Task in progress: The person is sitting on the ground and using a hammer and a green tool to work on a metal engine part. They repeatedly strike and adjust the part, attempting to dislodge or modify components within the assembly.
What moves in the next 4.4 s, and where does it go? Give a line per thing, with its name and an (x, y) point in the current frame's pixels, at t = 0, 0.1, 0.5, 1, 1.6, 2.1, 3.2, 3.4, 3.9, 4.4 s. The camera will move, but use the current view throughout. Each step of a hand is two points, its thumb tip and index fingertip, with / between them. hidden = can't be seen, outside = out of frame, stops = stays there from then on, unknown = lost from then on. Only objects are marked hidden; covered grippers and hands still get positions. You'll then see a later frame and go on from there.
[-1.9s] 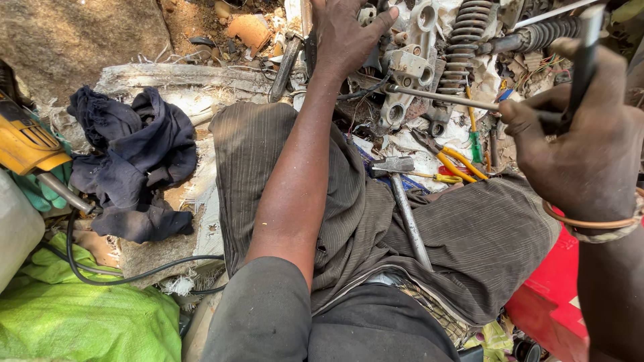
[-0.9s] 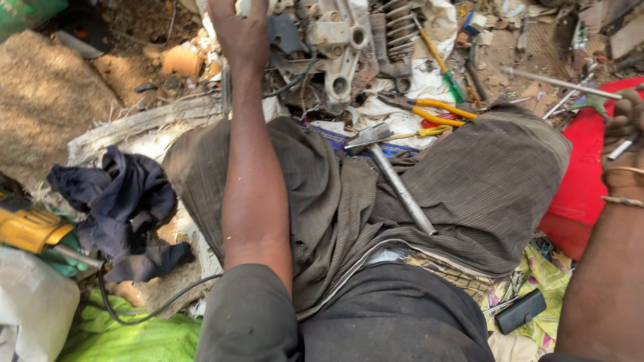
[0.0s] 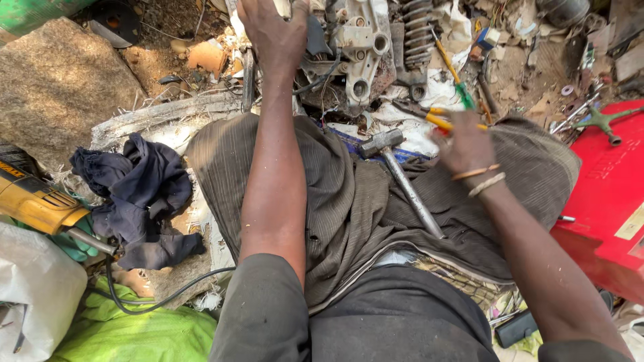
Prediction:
steel hammer: (402, 180) (396, 178) (402, 176) (404, 104) (385, 76) (395, 173) (380, 185) stops
long red-handled screwdriver: (439, 132) (439, 132) (439, 132) (439, 132) (439, 132) (439, 132) hidden hidden (436, 129) (461, 40)
left hand: (304, 2)/outside (312, 6)/outside (328, 13)/outside (328, 15)/outside (322, 8)/outside (327, 5)/outside outside outside outside (348, 27)/(355, 19)
right hand: (422, 136)/(450, 108) (386, 182)/(411, 170) (388, 160)/(392, 165) (385, 112)/(409, 76) (366, 88)/(394, 52) (389, 158)/(385, 149) (440, 127)/(437, 123) (442, 130)/(434, 127) (443, 132)/(442, 123) (510, 30)/outside

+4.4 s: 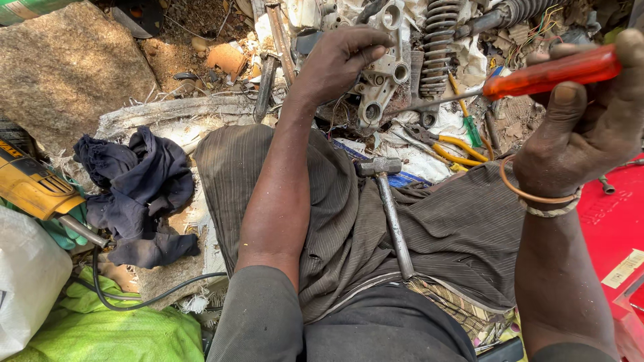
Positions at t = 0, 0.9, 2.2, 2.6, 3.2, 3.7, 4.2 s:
metal engine part assembly with cable: (378, 66) (373, 72) (361, 61) (362, 61) (365, 69) (368, 65) (377, 60)
long red-handled screwdriver: (508, 85) (501, 30) (539, 80) (540, 75) (544, 78) (542, 132) (556, 99)
left hand: (383, 50)/(390, 42) (383, 58)/(385, 52) (361, 24)/outside (363, 31)/outside (365, 33)/outside (339, 47)/(328, 39) (361, 82)/(353, 64)
right hand: (563, 84)/(611, 56) (589, 48)/(560, 15) (558, 91)/(558, 91) (559, 92)/(561, 91) (550, 94)/(556, 91) (547, 163)/(566, 149) (549, 140)/(559, 118)

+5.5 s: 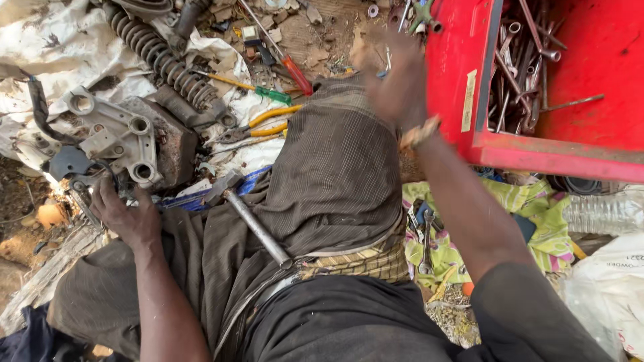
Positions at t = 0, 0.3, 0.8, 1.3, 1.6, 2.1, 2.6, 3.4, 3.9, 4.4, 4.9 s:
metal engine part assembly with cable: (103, 143) (108, 141) (105, 160) (93, 175) (105, 180) (115, 171) (135, 159) (117, 172) (94, 175) (106, 167) (127, 161)
green cross socket wrench: (423, 15) (423, 15) (421, 29) (231, 110) (160, 130) (129, 111) (92, 119) (101, 131) (152, 111) (117, 110) (92, 115)
left hand: (139, 195)/(110, 181) (155, 194)/(133, 182) (145, 203)/(130, 196) (125, 207)/(109, 201) (84, 156)/(32, 152) (49, 155)/(12, 166) (67, 154)/(60, 159) (48, 156)/(32, 166) (31, 162)/(13, 161) (36, 152)/(16, 152) (49, 150)/(33, 148)
right hand: (364, 57)/(371, 28) (410, 18)/outside (425, 26)/(424, 19) (211, 134)/(208, 138) (120, 158)/(133, 160) (82, 120)/(97, 130) (40, 140)/(67, 142) (58, 171)/(72, 158) (129, 136)/(105, 107) (89, 158)/(82, 138) (39, 141)/(51, 110)

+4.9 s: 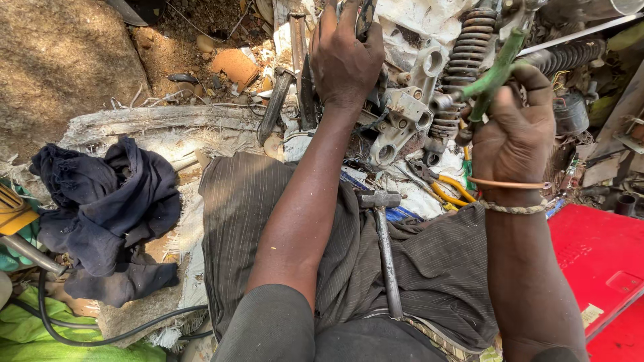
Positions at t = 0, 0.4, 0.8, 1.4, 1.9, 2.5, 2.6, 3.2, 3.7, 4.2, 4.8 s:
metal engine part assembly with cable: (402, 103) (402, 100) (404, 102) (405, 99) (404, 104) (388, 109) (397, 115) (411, 109) (398, 103) (372, 104) (365, 124)
green cross socket wrench: (493, 80) (471, 72) (466, 81) (466, 74) (467, 79) (472, 105) (479, 110) (474, 106) (460, 103) (452, 71) (429, 95)
left hand: (371, 22)/outside (375, 23)/(358, 2) (381, 24)/outside (376, 26)/(357, 2) (374, 35)/(363, 20) (422, 66)/(375, 23) (449, 71)/(407, 38) (452, 55)/outside (417, 33)/outside (353, 52)/(297, 22) (344, 85)/(283, 60)
right hand: (517, 91)/(524, 67) (463, 86)/(519, 91) (451, 88)/(526, 63) (427, 70)/(435, 67) (432, 76)/(437, 72) (454, 90)/(455, 110) (456, 96)/(458, 117) (460, 91)/(455, 111) (443, 84)/(447, 89) (422, 71)/(423, 83) (401, 97)/(404, 104)

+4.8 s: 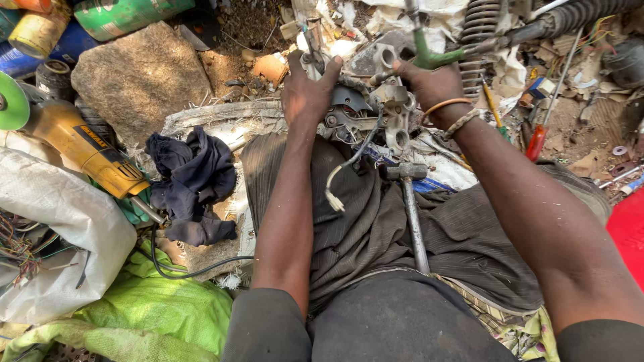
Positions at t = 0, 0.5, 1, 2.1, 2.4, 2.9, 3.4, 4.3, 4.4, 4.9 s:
metal engine part assembly with cable: (370, 96) (346, 136) (318, 122) (329, 112) (326, 116) (339, 125) (382, 106) (378, 120) (379, 112) (379, 109)
green cross socket wrench: (428, 57) (400, 101) (365, 89) (362, 55) (363, 57) (392, 103) (500, 135) (480, 134) (480, 121) (462, 119)
left hand: (340, 62)/(295, 55) (328, 113)/(263, 94) (304, 91)/(259, 89) (352, 42)/(351, 29) (314, 50)/(276, 21) (324, 87)/(306, 87) (351, 66)/(338, 78) (347, 95)/(324, 96) (341, 92)/(326, 94) (335, 95)/(329, 93)
right hand: (398, 64)/(408, 72) (376, 103)/(385, 114) (349, 95)/(352, 106) (353, 64)/(356, 78) (354, 64)/(356, 86) (384, 100)/(380, 122) (493, 133)/(471, 157) (468, 127)/(465, 140) (464, 116)/(463, 137) (443, 116)/(450, 141)

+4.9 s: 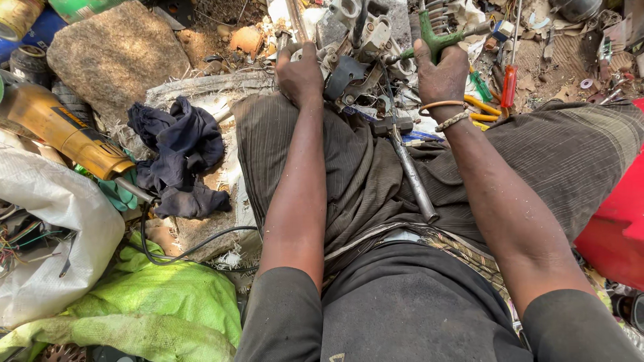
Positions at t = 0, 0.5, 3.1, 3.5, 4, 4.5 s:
metal engine part assembly with cable: (354, 58) (355, 57) (350, 66) (352, 65) (354, 75) (346, 76)
green cross socket wrench: (434, 42) (428, 37) (401, 18) (396, 28) (383, 29) (384, 52)
left hand: (307, 49)/(302, 50) (306, 44)/(299, 46) outside/(375, 2) outside/(371, 18) outside/(350, 23) outside/(365, 16)
right hand: (414, 42)/(426, 70) (408, 44)/(416, 47) (385, 44)/(404, 45) (381, 51)/(397, 56) (367, 48)/(381, 49) (367, 55)/(377, 59)

